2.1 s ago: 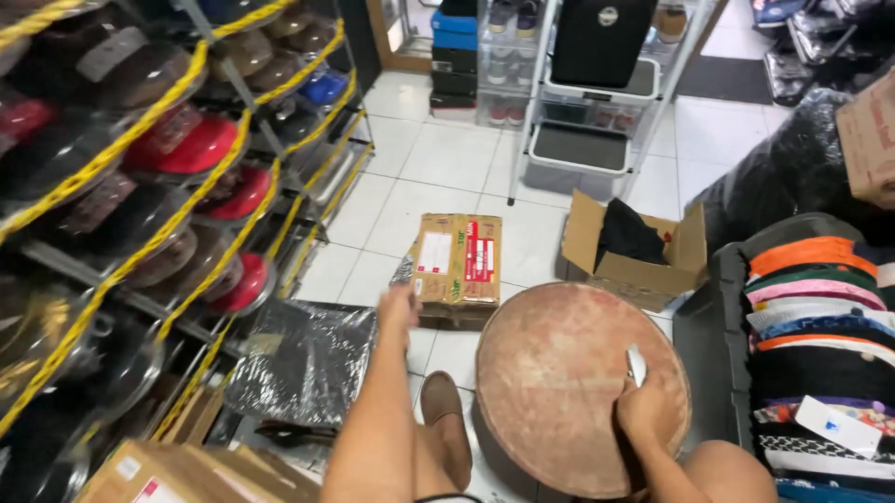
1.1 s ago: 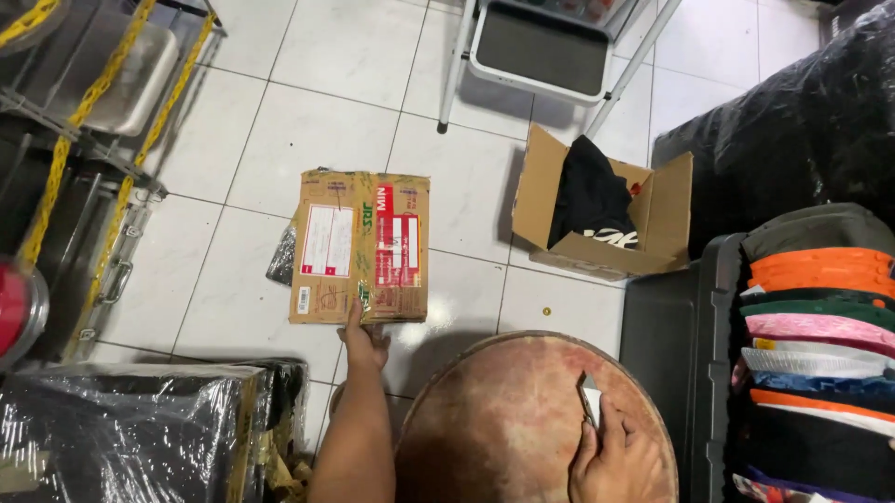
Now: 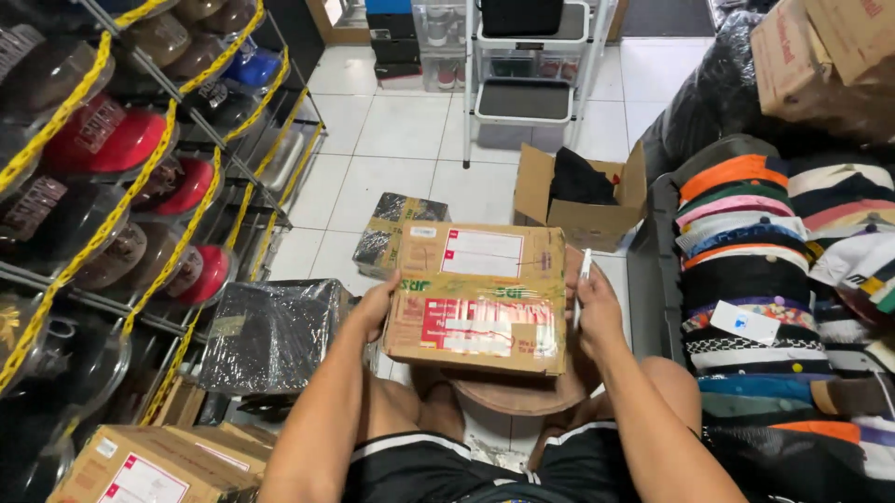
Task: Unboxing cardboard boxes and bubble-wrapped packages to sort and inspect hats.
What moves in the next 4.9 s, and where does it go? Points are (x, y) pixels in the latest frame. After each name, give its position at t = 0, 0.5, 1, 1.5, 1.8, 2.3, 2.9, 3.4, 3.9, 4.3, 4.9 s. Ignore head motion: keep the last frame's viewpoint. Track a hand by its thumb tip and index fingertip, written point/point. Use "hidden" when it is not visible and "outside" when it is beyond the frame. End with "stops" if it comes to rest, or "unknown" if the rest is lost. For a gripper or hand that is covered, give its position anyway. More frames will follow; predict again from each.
cardboard box with red and white labels: (478, 298) (472, 293) (468, 282) (473, 272) (495, 255) (480, 256) (472, 252) (471, 251) (473, 259) (461, 263) (500, 308)
silver box cutter: (585, 267) (565, 267) (555, 266) (553, 260) (550, 257) (554, 255) (547, 256) (561, 321) (585, 276) (560, 272) (524, 258)
left hand: (399, 270)/(404, 283) (404, 281)/(387, 271) (552, 350)/(554, 298) (545, 372)/(550, 313) (549, 367)/(552, 310) (529, 264)/(529, 204) (519, 280)/(528, 213) (519, 276)/(535, 224) (521, 284)/(537, 249) (512, 264)/(520, 239) (503, 230)/(495, 244)
right hand: (584, 276)/(573, 275) (564, 274)/(556, 273) (565, 267)/(561, 263) (540, 263)/(552, 255) (538, 257)/(545, 253) (560, 264)/(561, 250) (559, 264)/(548, 252) (570, 328)/(556, 320) (565, 287)/(585, 268) (524, 291)/(568, 262) (521, 270)/(531, 255)

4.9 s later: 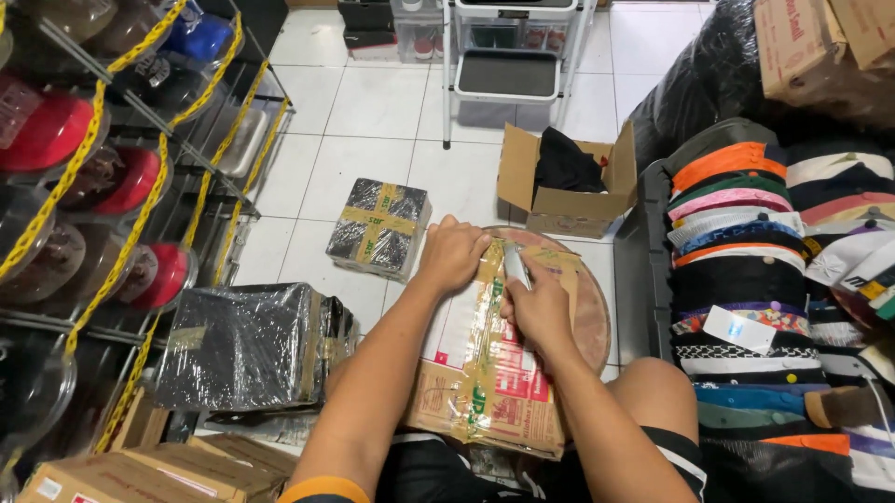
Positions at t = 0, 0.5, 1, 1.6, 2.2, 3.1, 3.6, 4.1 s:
cardboard box with red and white labels: (492, 342) (496, 344) (478, 336) (478, 338) (440, 287) (434, 287) (448, 266) (441, 284)
silver box cutter: (515, 267) (506, 271) (515, 265) (516, 258) (591, 301) (497, 365) (485, 381) (517, 281)
left hand: (489, 234)/(481, 248) (482, 235)/(469, 263) (441, 237)/(420, 251) outside/(452, 429) (494, 366)/(486, 330) (484, 313)/(468, 311) (510, 286)/(523, 261) (442, 395)/(432, 368)
right hand: (512, 282)/(521, 262) (501, 284)/(511, 262) (511, 280)/(521, 255) (511, 276)/(524, 246) (589, 307)/(604, 291) (502, 384)/(499, 360) (482, 393)/(484, 371) (500, 319)/(534, 280)

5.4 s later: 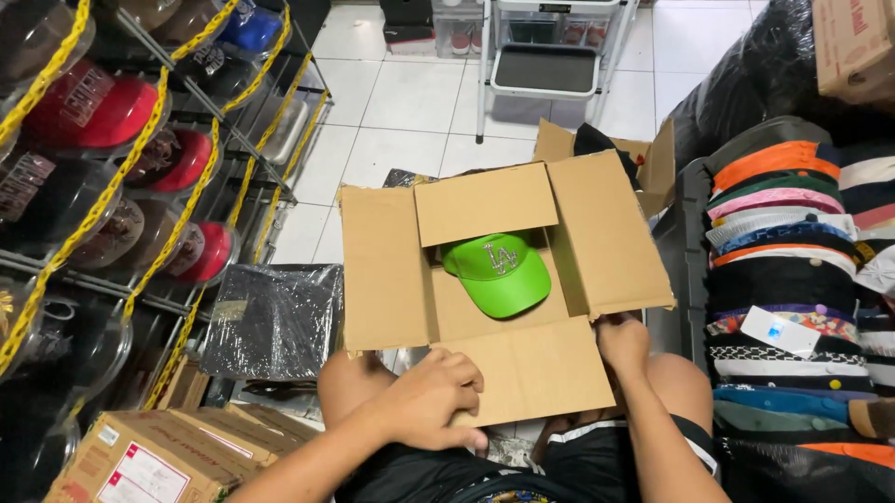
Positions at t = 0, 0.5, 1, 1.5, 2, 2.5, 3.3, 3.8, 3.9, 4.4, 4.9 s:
green LA cap: (499, 271) (499, 271) (491, 270) (494, 264) (490, 263) (554, 256) (416, 226) (427, 236) (428, 239) (453, 244) (490, 249)
left hand: (485, 448)/(461, 417) (483, 370)/(472, 339) (478, 367)/(473, 339) (479, 367)/(471, 341) (480, 369)/(469, 340) (513, 356)/(492, 303) (401, 277)/(387, 253) (410, 285)/(396, 260) (416, 285)/(400, 258) (436, 293)/(415, 257) (463, 293)/(451, 256)
right hand: (602, 318)/(609, 318) (684, 294)/(700, 293) (527, 264)/(535, 272) (539, 271)/(547, 271) (537, 263)/(548, 260) (643, 315)/(632, 264) (554, 256)/(569, 254) (547, 253)/(564, 260) (549, 262)/(562, 267) (516, 267)/(547, 256) (513, 253)/(561, 235)

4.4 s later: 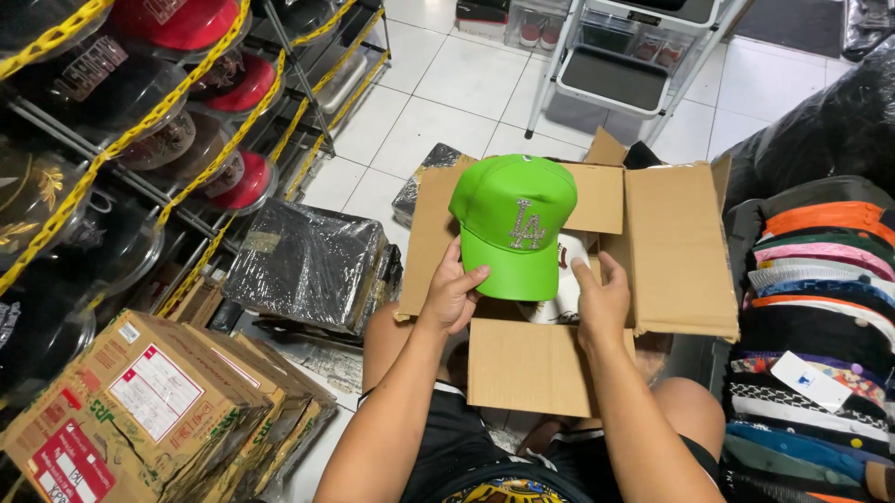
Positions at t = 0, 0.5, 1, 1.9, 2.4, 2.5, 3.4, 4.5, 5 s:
green LA cap: (515, 224) (559, 235) (560, 235) (549, 241) (551, 243) (551, 243) (552, 248) (539, 243) (540, 243)
left hand: (487, 268)/(471, 229) (519, 272)/(511, 235) (512, 272)/(510, 235) (511, 255)/(505, 247) (509, 262)/(503, 256) (507, 265)/(503, 260) (513, 269)/(512, 242) (509, 268)/(497, 243) (520, 271)/(504, 243)
right hand: (575, 260)/(605, 256) (585, 243)/(630, 238) (576, 262)/(629, 238) (578, 271)/(621, 244) (582, 267)/(620, 247) (582, 267)/(621, 247) (583, 265)/(623, 251) (577, 271)/(586, 262) (582, 272)/(580, 272)

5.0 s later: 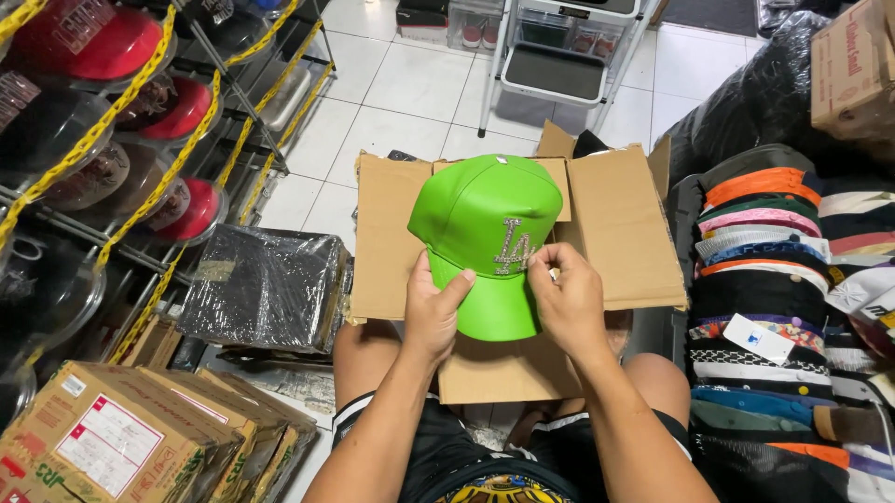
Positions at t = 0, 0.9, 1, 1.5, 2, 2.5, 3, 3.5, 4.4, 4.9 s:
green LA cap: (488, 243) (446, 229) (429, 231) (405, 234) (397, 233) (408, 236) (415, 242) (403, 226) (416, 203) (414, 210)
white NY cap: hidden (530, 272) (520, 269) (506, 257) (539, 287) (596, 258) (603, 257) (565, 266) (491, 257) (494, 254)
left hand: (472, 273)/(455, 247) (421, 254)/(412, 239) (408, 261)/(398, 247) (387, 264)/(377, 252) (380, 264)/(371, 254) (391, 271)/(384, 243) (392, 273)/(388, 245) (378, 259)/(380, 234) (407, 260)/(454, 235) (433, 262)/(472, 246)
right hand: (531, 266)/(530, 267) (564, 248)/(578, 249) (546, 252)/(559, 256) (544, 255)/(544, 249) (601, 307)/(602, 294) (642, 331)/(637, 313) (658, 336)/(654, 318) (667, 347)/(654, 326) (549, 337)/(537, 317) (546, 335)/(538, 306)

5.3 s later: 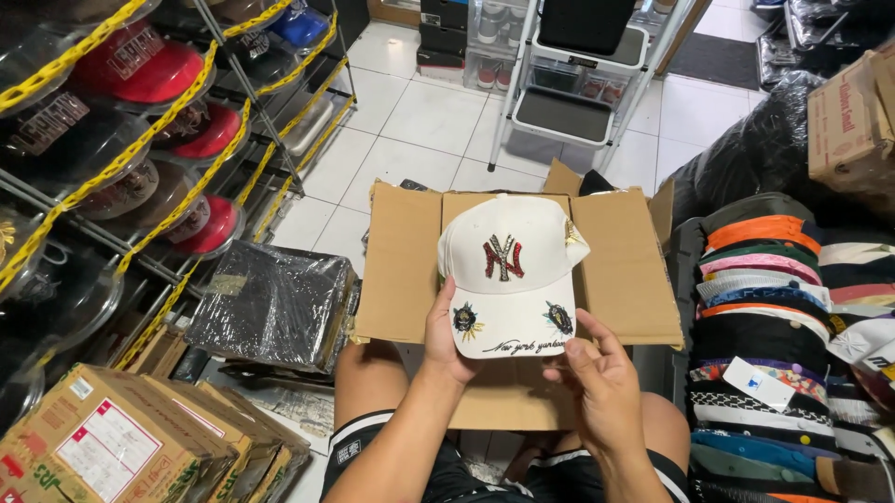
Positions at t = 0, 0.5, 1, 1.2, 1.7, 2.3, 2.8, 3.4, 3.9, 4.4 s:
green LA cap: (442, 235) (454, 240) (464, 244) (466, 244) (470, 235) (470, 234) (482, 236) (478, 241) (479, 242) (470, 224)
white NY cap: (510, 272) (518, 283) (536, 287) (537, 289) (540, 291) (535, 295) (544, 310) (538, 309) (535, 309) (532, 265)
left hand: (450, 281)/(485, 270) (468, 284)/(492, 268) (473, 285)/(510, 275) (473, 284)/(511, 273) (476, 284)/(514, 274) (473, 287)/(507, 274) (481, 296)/(508, 282) (486, 298)/(501, 272) (490, 299)/(501, 272) (488, 285)/(491, 252)
right hand: (573, 345)/(576, 315) (538, 341)/(554, 281) (560, 355)/(581, 297) (551, 361)/(563, 309) (546, 367)/(556, 316) (542, 371)/(562, 315) (576, 338)/(593, 309) (554, 338)/(576, 295) (557, 336)/(576, 298) (608, 334)/(593, 316)

